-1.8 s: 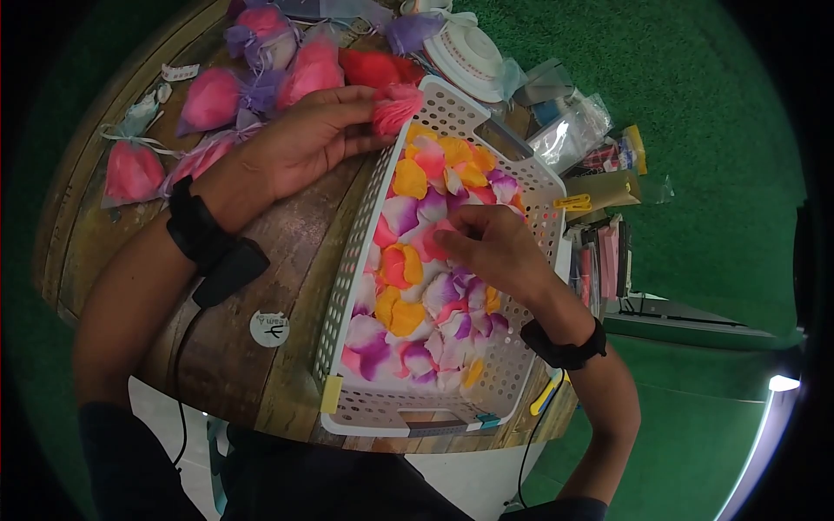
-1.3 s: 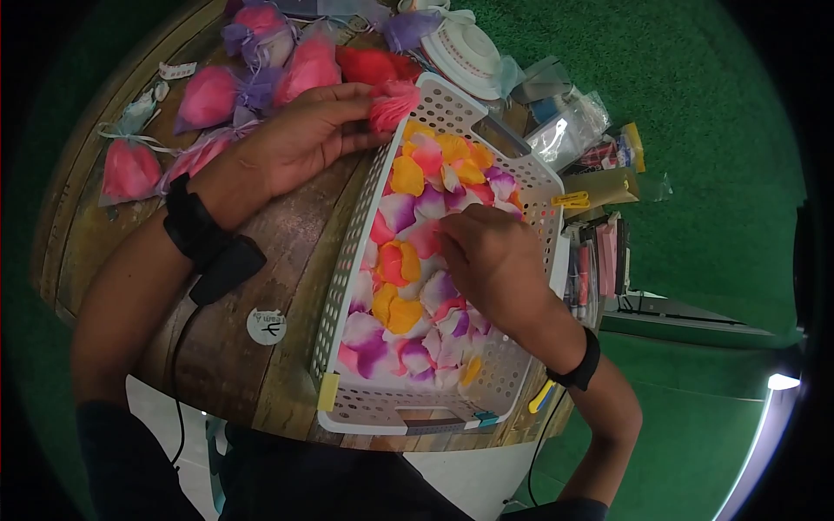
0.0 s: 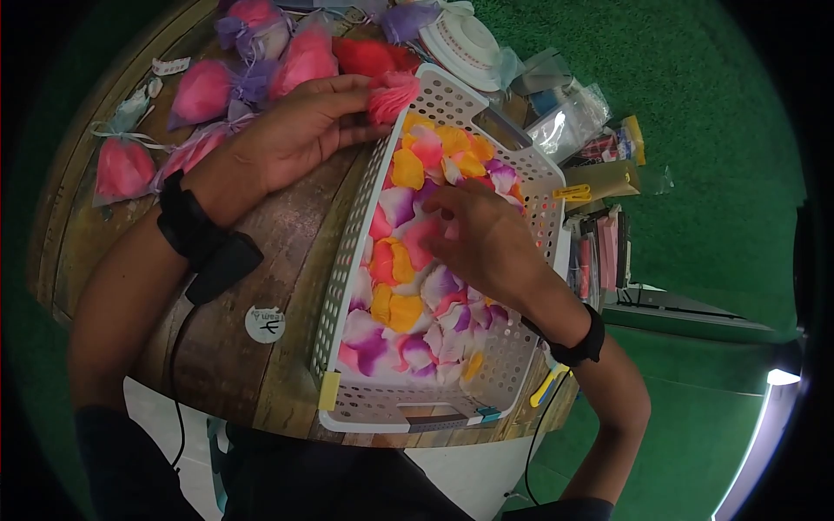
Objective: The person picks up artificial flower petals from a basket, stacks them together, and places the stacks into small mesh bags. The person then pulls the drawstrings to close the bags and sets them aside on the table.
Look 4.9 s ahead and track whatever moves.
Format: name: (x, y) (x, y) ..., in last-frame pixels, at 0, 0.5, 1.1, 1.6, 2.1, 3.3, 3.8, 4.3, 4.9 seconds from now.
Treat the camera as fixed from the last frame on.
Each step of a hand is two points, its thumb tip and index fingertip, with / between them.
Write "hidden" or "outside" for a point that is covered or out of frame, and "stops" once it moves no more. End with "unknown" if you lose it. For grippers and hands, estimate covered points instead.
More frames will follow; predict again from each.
stack of pink petals: (392, 96) (393, 96) (392, 92) (513, 115) (578, 123) (587, 216) (567, 197) (580, 174) (617, 248)
single pink petal: (422, 238) (426, 254) (460, 243) (623, 256) (583, 232) (601, 252) (616, 259) (613, 294) hidden
left hand: (370, 86)/(393, 86) (368, 87)/(392, 86) (365, 85)/(386, 83) (506, 110)/(503, 93) (537, 116)/(569, 48) (570, 234)/(579, 146) (560, 209)/(555, 138) (555, 184)/(559, 100) (556, 266)/(609, 202)
right hand: (437, 237)/(441, 208) (435, 249)/(445, 236) (480, 239)/(486, 236) (635, 259)/(645, 248) (602, 253)/(584, 237) (621, 249)/(599, 225) (628, 251)/(608, 222) (645, 278)/(612, 246) (663, 270)/(635, 250)

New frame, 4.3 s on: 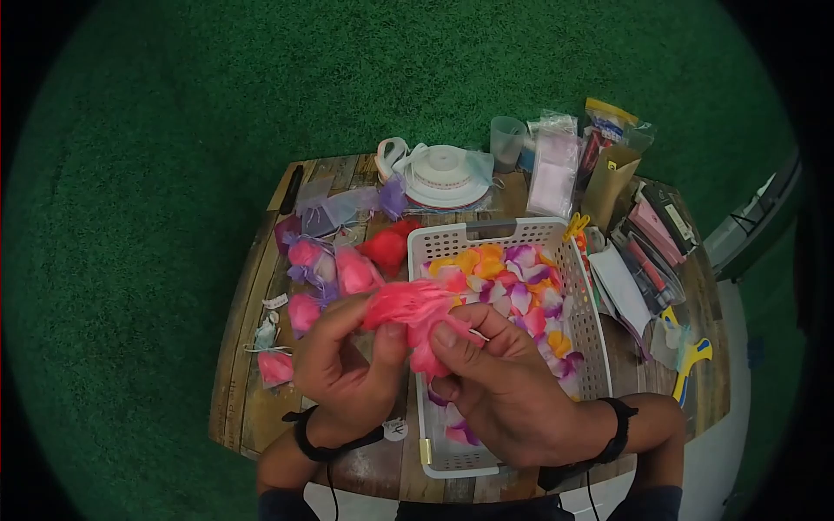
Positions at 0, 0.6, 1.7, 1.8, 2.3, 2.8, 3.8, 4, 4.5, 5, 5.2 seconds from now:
stack of pink petals: (409, 303) (438, 322) (452, 298) (452, 296) (454, 301) (455, 301) (464, 347) (471, 354) (468, 325) (468, 311) (466, 318)
single pink petal: (437, 345) hidden hidden hidden hidden hidden hidden hidden (535, 318) (475, 339) hidden
left hand: (393, 320)/(372, 295) (433, 342)/(413, 311) (428, 321)/(428, 285) (426, 320)/(425, 283) (423, 326)/(421, 289) (427, 329)/(423, 297) (452, 348)/(459, 320) (456, 352)/(464, 325) (450, 331)/(448, 307) (448, 333)/(443, 304) (443, 338)/(438, 305)
right hand: (451, 328)/(438, 322) (469, 314)/(457, 313) (470, 323)/(467, 301) (473, 323)/(470, 299) (482, 357)/(468, 332) (473, 347)/(457, 322) (495, 352)/(495, 335) (488, 358)/(498, 341) (524, 332)/(513, 319) (476, 348)/(495, 339) (466, 344)/(484, 336)

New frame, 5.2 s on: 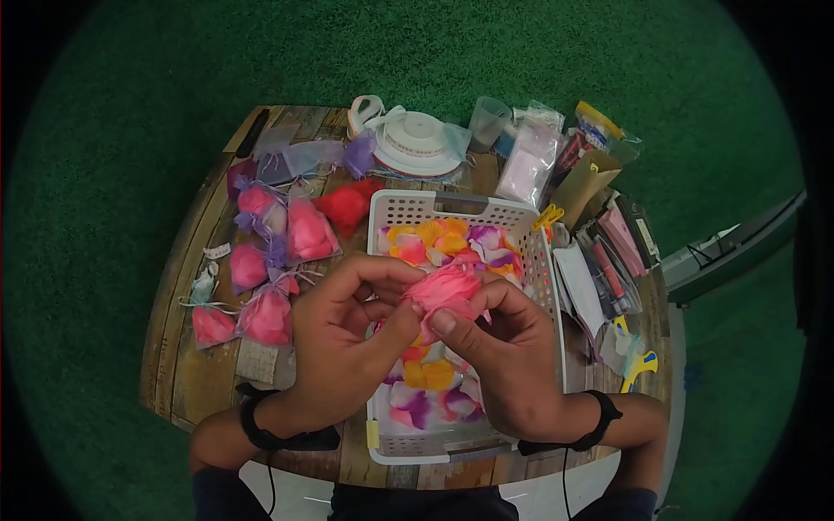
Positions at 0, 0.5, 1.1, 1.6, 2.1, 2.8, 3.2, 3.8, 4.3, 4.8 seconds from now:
stack of pink petals: (444, 290) (435, 291) (428, 292) (446, 293) (432, 274) (447, 287) (448, 300) (452, 305) (450, 292) (436, 289)
single pink petal: hidden hidden hidden hidden (452, 329) hidden hidden hidden hidden (449, 310)
left hand: (415, 310)/(415, 272) (405, 293)/(407, 272) (402, 292)/(402, 275) (422, 303)/(418, 275) (409, 290)/(402, 259) (435, 317)/(429, 272) (423, 321)/(439, 277) (434, 309)/(435, 287) (430, 306)/(426, 284) (427, 303)/(414, 284)
right hand: (443, 320)/(462, 314) (446, 314)/(470, 308) (434, 314)/(458, 306) (453, 283)/(474, 288) (441, 333)/(452, 316) (455, 286)/(461, 289) (464, 290)/(455, 288) (457, 297)/(449, 295) (446, 301)/(456, 291) (446, 304)/(451, 297)

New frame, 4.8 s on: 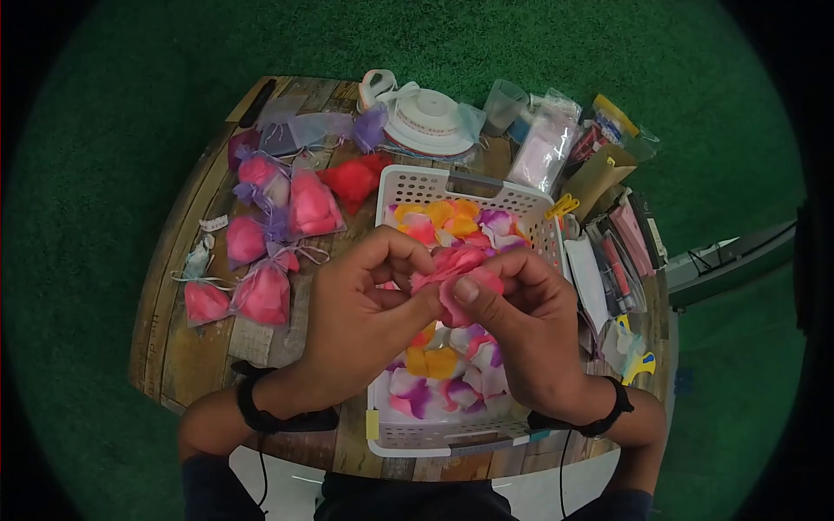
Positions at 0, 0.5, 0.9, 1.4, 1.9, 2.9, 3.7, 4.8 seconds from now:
stack of pink petals: (455, 274) (459, 273) (450, 275) (463, 289) (483, 287) (456, 278) (439, 248) (489, 332)
single pink petal: (469, 297) (485, 292) (498, 288) hidden hidden hidden hidden hidden
left hand: (444, 288)/(431, 267) (448, 287)/(429, 258) (444, 287)/(428, 253) (450, 303)/(449, 261) (466, 312)/(467, 262) (456, 285)/(459, 247) (442, 267)/(442, 243) (476, 358)/(488, 315)
right hand: (466, 291)/(472, 283) (497, 280)/(500, 266) (486, 295)/(492, 279) (469, 300)/(473, 283) (476, 285)/(492, 253) (472, 291)/(466, 256) (459, 252)/(451, 235) (505, 347)/(493, 321)

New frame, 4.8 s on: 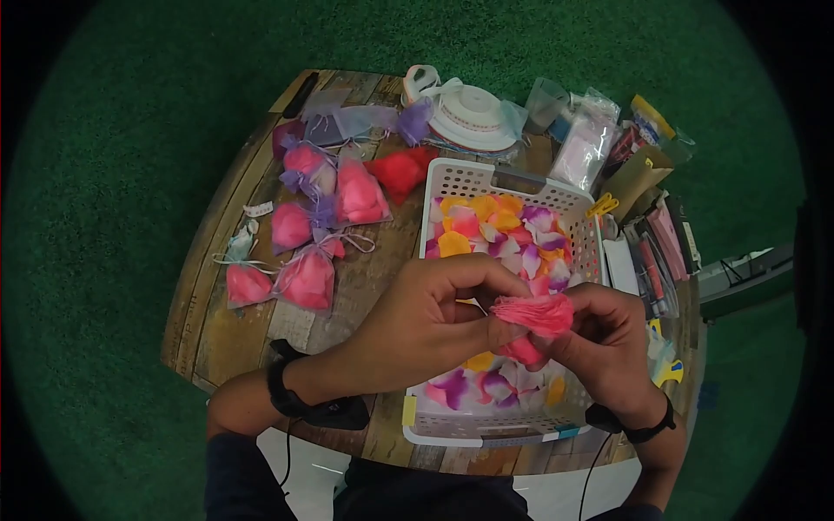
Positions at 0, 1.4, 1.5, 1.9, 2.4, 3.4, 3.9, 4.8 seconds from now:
stack of pink petals: (533, 320) (724, 269) (723, 269) (709, 329) (669, 375) (648, 388) (645, 377) (646, 384)
red mesh drawstring bag: (400, 172) (396, 148) (394, 157) (453, 224) (569, 337) (585, 359) (592, 347) (602, 345)
left hand: (520, 344)/(533, 303) (417, 128)/(423, 137) (407, 121)/(429, 140) (483, 172)/(497, 204) (603, 411)/(613, 340) (635, 289)/(626, 316) (632, 298)/(630, 311) (655, 264)/(647, 298)
right hand: (547, 336)/(537, 310) (737, 283)/(715, 252) (736, 280)/(714, 253) (716, 327)/(707, 298) (671, 374)/(671, 358) (651, 372)/(658, 372) (654, 366)/(655, 359) (651, 376)/(651, 367)

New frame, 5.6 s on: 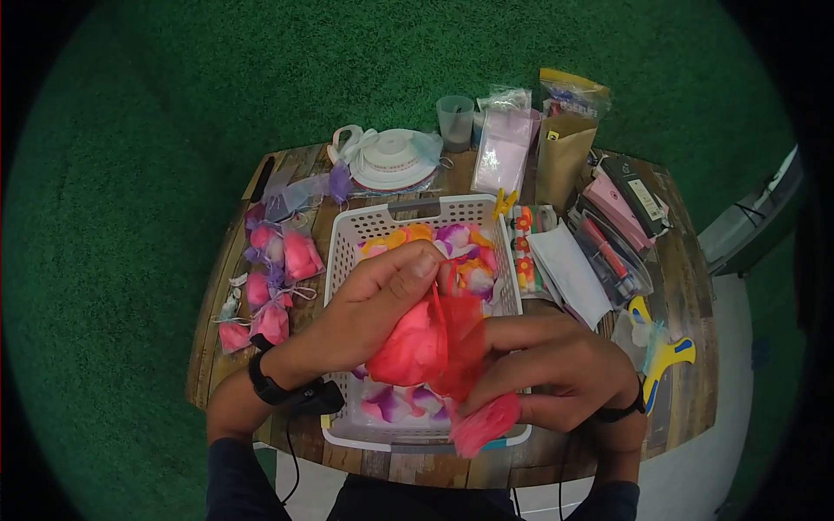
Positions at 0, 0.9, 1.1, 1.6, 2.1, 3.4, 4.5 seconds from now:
stack of pink petals: (485, 423) (528, 267) (507, 311) (515, 377) (513, 379) (504, 384) (546, 334)
red mesh drawstring bag: (427, 341) (436, 320) (444, 333) (453, 369) (454, 363) (449, 368) (453, 304)
left hand: (428, 257)/(449, 288) (454, 386)/(463, 313) (456, 405)/(471, 336) (456, 427)/(483, 341) (470, 422)/(490, 327) (475, 301)/(441, 336) (422, 240)/(464, 239)
right hand: (503, 411)/(474, 408) (550, 267)/(536, 240) (545, 301)/(519, 278) (520, 377)/(499, 363) (520, 389)/(501, 367) (509, 395)/(484, 369) (520, 349)/(511, 325)

